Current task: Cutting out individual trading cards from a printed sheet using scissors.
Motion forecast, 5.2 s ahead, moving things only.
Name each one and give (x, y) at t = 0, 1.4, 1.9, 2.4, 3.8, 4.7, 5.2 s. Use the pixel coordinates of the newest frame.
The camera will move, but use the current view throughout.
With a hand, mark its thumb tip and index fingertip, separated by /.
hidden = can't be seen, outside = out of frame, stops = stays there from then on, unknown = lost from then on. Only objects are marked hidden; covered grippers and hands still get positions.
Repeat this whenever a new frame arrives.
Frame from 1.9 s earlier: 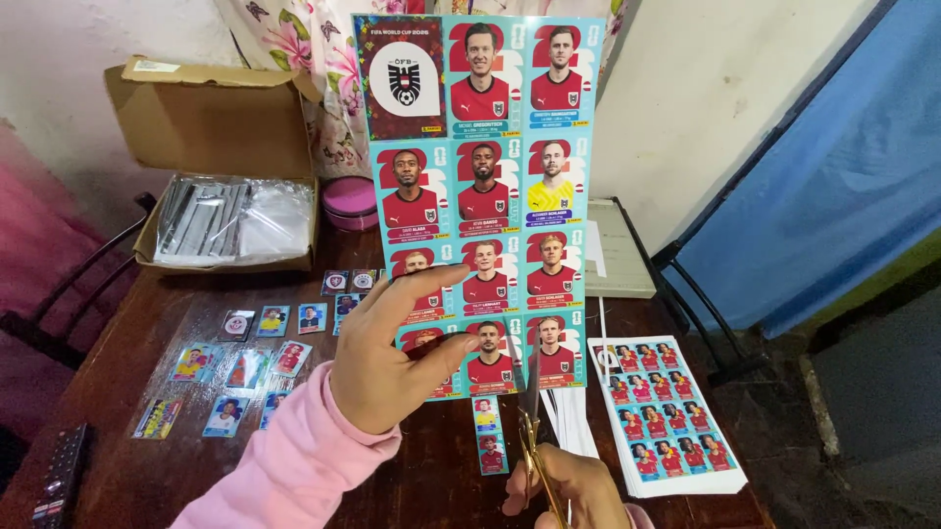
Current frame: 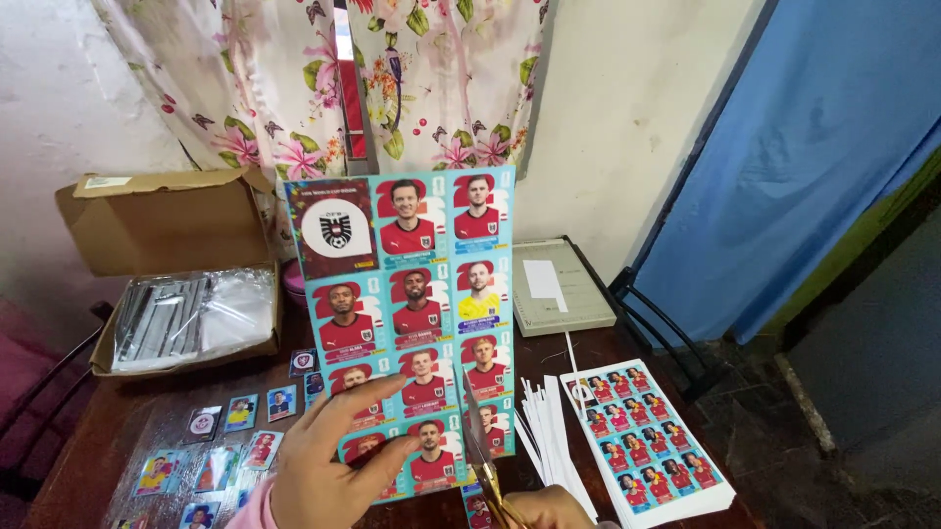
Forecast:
gold-handled scissors: (484, 467) hidden hidden (489, 474) (494, 470) (503, 444) (503, 438)
printed sheet of soccer cards with crest: (409, 331) (429, 366) (407, 382) (437, 426) (442, 431) (463, 448) (459, 452)
left hand: (414, 443)/(392, 381) (433, 477)/(414, 416) (380, 428)/(368, 363) (402, 466)/(396, 399) (409, 467)/(405, 405) (424, 487)/(424, 425) (426, 484)/(424, 424)

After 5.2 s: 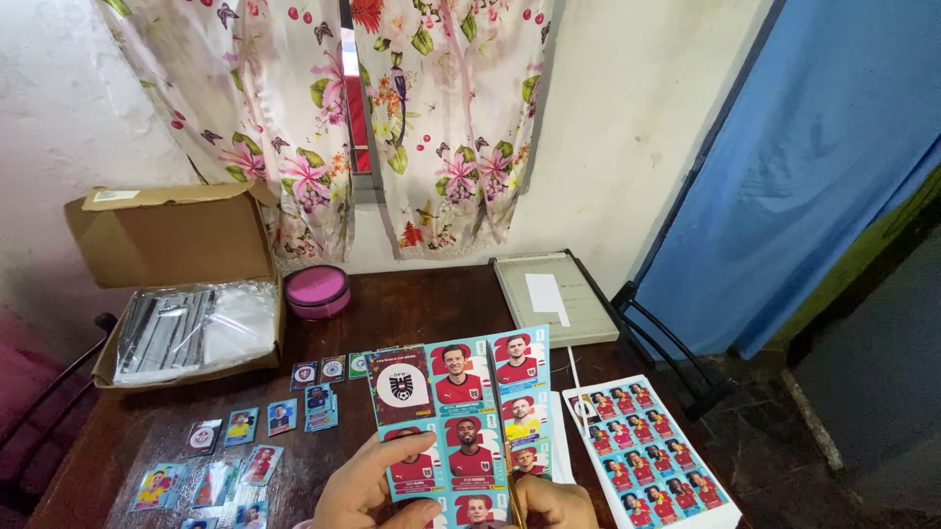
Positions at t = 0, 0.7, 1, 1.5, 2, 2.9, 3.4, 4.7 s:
gold-handled scissors: (507, 453) (473, 507) (465, 518) (510, 520) (510, 507) (530, 510) stops
printed sheet of soccer cards with crest: (465, 467) (428, 513) (429, 526) (357, 363) (429, 302) (472, 302) (475, 302) (474, 311)
strip of four soccer cards: hidden (474, 454) (467, 473) (466, 500) stops
left hand: (431, 500)/(429, 439) (420, 522)/(417, 473) outside (364, 440)/(351, 400) (443, 432)/(428, 361) (471, 439)/(455, 366) (472, 443)/(459, 368) (476, 453)/(463, 378)
right hand: (499, 524)/(530, 518) (455, 523)/(459, 527) (445, 517)/(451, 525) outside outside outside outside outside

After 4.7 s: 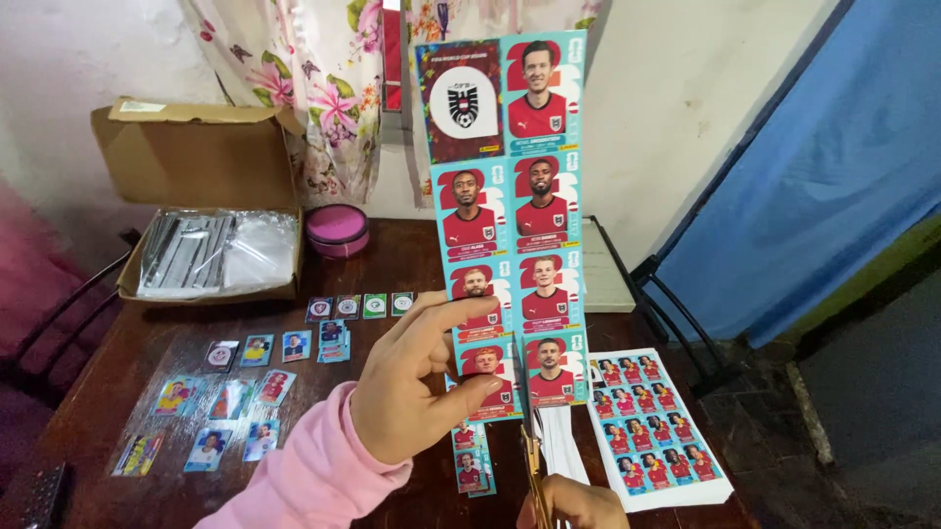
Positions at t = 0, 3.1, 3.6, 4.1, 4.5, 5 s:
gold-handled scissors: (532, 453) hidden (509, 448) (510, 451) (508, 452) (500, 450)
printed sheet of soccer cards with crest: (509, 242) (473, 360) (501, 396) (505, 395) (504, 396) (491, 401)
left hand: (495, 385)/(490, 308) (442, 380)/(439, 326) (472, 425)/(478, 368) (475, 423)/(478, 367) (475, 424)/(479, 367) (445, 367)/(438, 308)

